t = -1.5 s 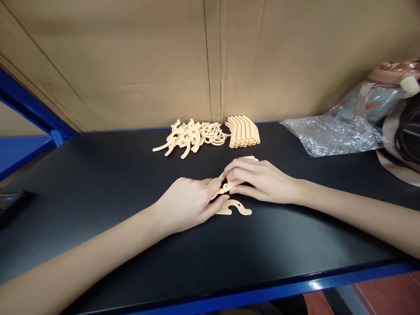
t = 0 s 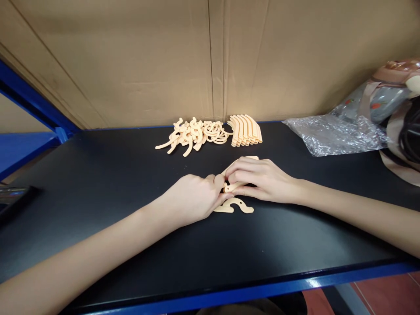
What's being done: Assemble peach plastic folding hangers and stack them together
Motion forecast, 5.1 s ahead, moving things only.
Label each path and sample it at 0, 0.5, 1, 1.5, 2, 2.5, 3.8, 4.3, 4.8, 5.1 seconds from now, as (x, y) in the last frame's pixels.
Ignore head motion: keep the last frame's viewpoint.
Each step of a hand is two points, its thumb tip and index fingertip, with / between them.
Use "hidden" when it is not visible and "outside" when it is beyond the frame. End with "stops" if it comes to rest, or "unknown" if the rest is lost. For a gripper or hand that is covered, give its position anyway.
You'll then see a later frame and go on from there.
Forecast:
peach folding hanger: (234, 183) (235, 182) (236, 183) (235, 183) (236, 183) (236, 183) (236, 184) (237, 183) (245, 178) (240, 181)
peach hanger end piece: (221, 188) (222, 186) hidden hidden hidden (221, 187) hidden hidden (218, 195) (219, 208)
left hand: (230, 194)/(213, 193) (229, 195)/(213, 192) (228, 193)/(213, 191) (229, 193)/(212, 191) (228, 193)/(215, 185) (228, 192)/(212, 189) (227, 193)/(213, 192) (226, 193)/(214, 192) (213, 196)/(212, 199) (213, 200)/(211, 209)
right hand: (232, 193)/(230, 188) (232, 193)/(231, 187) (231, 194)/(231, 187) (231, 195)/(233, 188) (231, 194)/(231, 187) (231, 195)/(233, 188) (231, 195)/(235, 188) (231, 195)/(234, 188) (241, 167)/(242, 172) (241, 169)/(231, 168)

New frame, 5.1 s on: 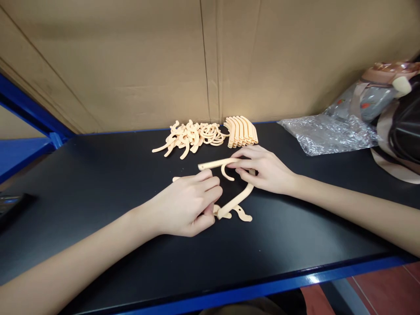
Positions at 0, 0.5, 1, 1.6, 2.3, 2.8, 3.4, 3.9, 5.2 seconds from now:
peach folding hanger: (236, 182) (244, 164) (241, 157) (245, 157) (239, 156) (236, 160) (235, 168) (217, 193) (194, 184)
peach hanger end piece: (216, 210) (199, 205) (196, 208) (203, 188) hidden hidden (206, 166) (208, 168) (202, 162)
peach hanger end piece: (235, 210) (235, 210) (235, 210) (235, 210) (235, 210) (235, 210) (235, 210) (235, 210) (230, 220)
left hand: (210, 202)/(208, 211) (205, 172)/(202, 175) (207, 176)/(201, 182) (196, 176)/(206, 181) (212, 183)/(211, 159) (203, 178)/(216, 158) (200, 173)/(201, 158) (208, 176)/(205, 169) (187, 169)/(196, 168)
right hand: (237, 170)/(228, 170) (250, 145)/(235, 144) (247, 146)/(240, 135) (248, 143)/(243, 135) (245, 151)/(243, 139) (241, 156)/(238, 145) (245, 152)/(236, 149) (235, 191)/(228, 185) (239, 201)/(231, 215)

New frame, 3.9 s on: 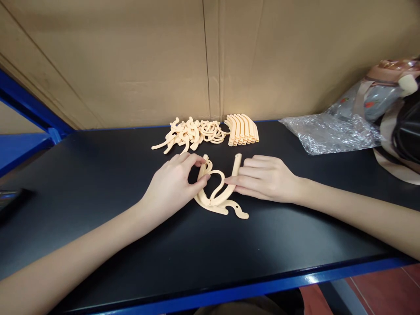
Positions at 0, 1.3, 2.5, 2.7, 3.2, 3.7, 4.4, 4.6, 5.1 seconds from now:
peach folding hanger: (217, 191) (193, 182) (205, 181) (199, 184) (203, 186) (207, 184) (213, 180) stops
peach hanger end piece: (224, 207) (229, 218) (239, 177) (238, 175) (237, 173) (234, 178) (234, 177) (233, 179) (233, 181)
left hand: (207, 173)/(204, 166) (187, 167)/(196, 165) (212, 179)/(208, 175) (219, 192)/(209, 190) (220, 192)/(214, 192) (221, 191)/(218, 192) (220, 187)/(224, 184) stops
right hand: (235, 189)/(228, 183) (238, 199)/(230, 214) (233, 180)/(237, 178) (234, 177)/(238, 177) (232, 177)/(235, 175) (234, 181)/(229, 183) (234, 181)/(233, 187) (234, 183)/(232, 187) (234, 188)/(232, 181)

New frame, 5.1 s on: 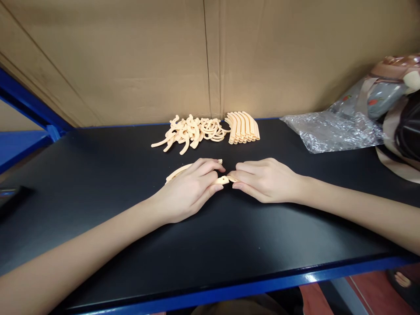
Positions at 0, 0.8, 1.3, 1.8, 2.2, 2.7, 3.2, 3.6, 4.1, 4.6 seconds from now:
peach folding hanger: (213, 180) (214, 183) (208, 185) (194, 202) (193, 201) (199, 199) (202, 189) (215, 184) (231, 190) (240, 200)
peach hanger end piece: hidden hidden hidden hidden hidden hidden hidden (209, 168) (218, 176) (221, 192)
peach hanger end piece: (233, 179) (233, 183) (236, 185) (226, 191) (217, 216) (217, 214) (223, 192) (227, 178) (236, 178) (240, 185)
left hand: (221, 185)/(223, 186) (222, 188)/(221, 191) (222, 189)/(215, 192) (209, 174)/(211, 172) (211, 172)/(206, 169) (204, 162)/(206, 162) (194, 165)/(210, 165) (206, 167)/(218, 172) (209, 177)/(222, 173) (216, 202)/(234, 174)
right hand: (234, 186)/(232, 179) (233, 193)/(234, 178) (234, 191)/(239, 184) (239, 220)/(231, 219) (232, 239)/(224, 238) (229, 259)/(219, 221) (236, 211)/(215, 207) (241, 171)/(233, 166) (243, 167)/(232, 162) (237, 171)/(234, 164)

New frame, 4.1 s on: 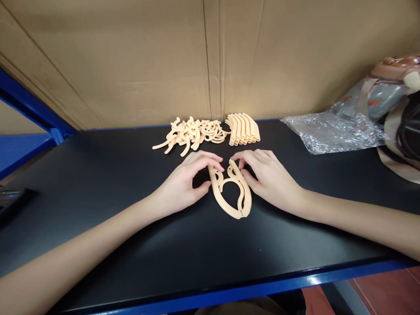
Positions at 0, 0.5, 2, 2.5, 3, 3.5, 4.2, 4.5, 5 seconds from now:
peach folding hanger: (232, 192) (241, 202) (161, 166) stops
peach hanger end piece: (219, 178) (222, 194) (146, 170) (142, 171) stops
peach hanger end piece: (237, 179) (241, 187) (156, 158) (152, 158) stops
pair of peach hanger end pieces: (168, 141) (168, 141) (168, 141) (168, 141) (168, 141) (166, 141) (159, 130) (152, 127) (164, 120)
left hand: (210, 179)/(223, 174) (217, 204)/(235, 175) (140, 175)/(149, 159) (167, 149)/(161, 144) (173, 145)/(167, 138) (168, 148)/(166, 143) (146, 135)/(150, 134) (137, 128)/(140, 127) (150, 122)/(152, 121)
right hand: (244, 168)/(233, 164) (238, 173)/(234, 166) (236, 176)/(235, 180) (236, 178)/(235, 182) (236, 178)/(234, 182) (235, 178)/(234, 182) (235, 179)/(234, 183) (235, 179)/(234, 182) (234, 178)/(232, 178)

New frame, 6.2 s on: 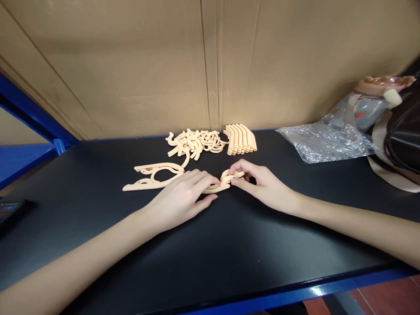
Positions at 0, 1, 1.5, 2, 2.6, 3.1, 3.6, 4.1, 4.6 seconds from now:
pair of peach hanger end pieces: (224, 181) (224, 190) stops
peach hanger hook: hidden (222, 143) (222, 143) (222, 143) (222, 143) (218, 138) (214, 123) (251, 175) (251, 179)
left hand: (214, 195)/(218, 188) (217, 201)/(218, 201) (188, 162)/(182, 164) (185, 152)/(181, 156) (205, 198)/(205, 200) (203, 200)/(210, 196) (201, 197)/(209, 195) (202, 193)/(209, 193) (202, 193)/(209, 193)
right hand: (232, 180)/(230, 178) (227, 187)/(232, 184) (228, 182)/(229, 179) (230, 181)/(230, 181) (229, 139)/(230, 143) (221, 139)/(224, 143) (221, 128)/(222, 133) (256, 176)/(263, 183) (254, 183)/(265, 191)

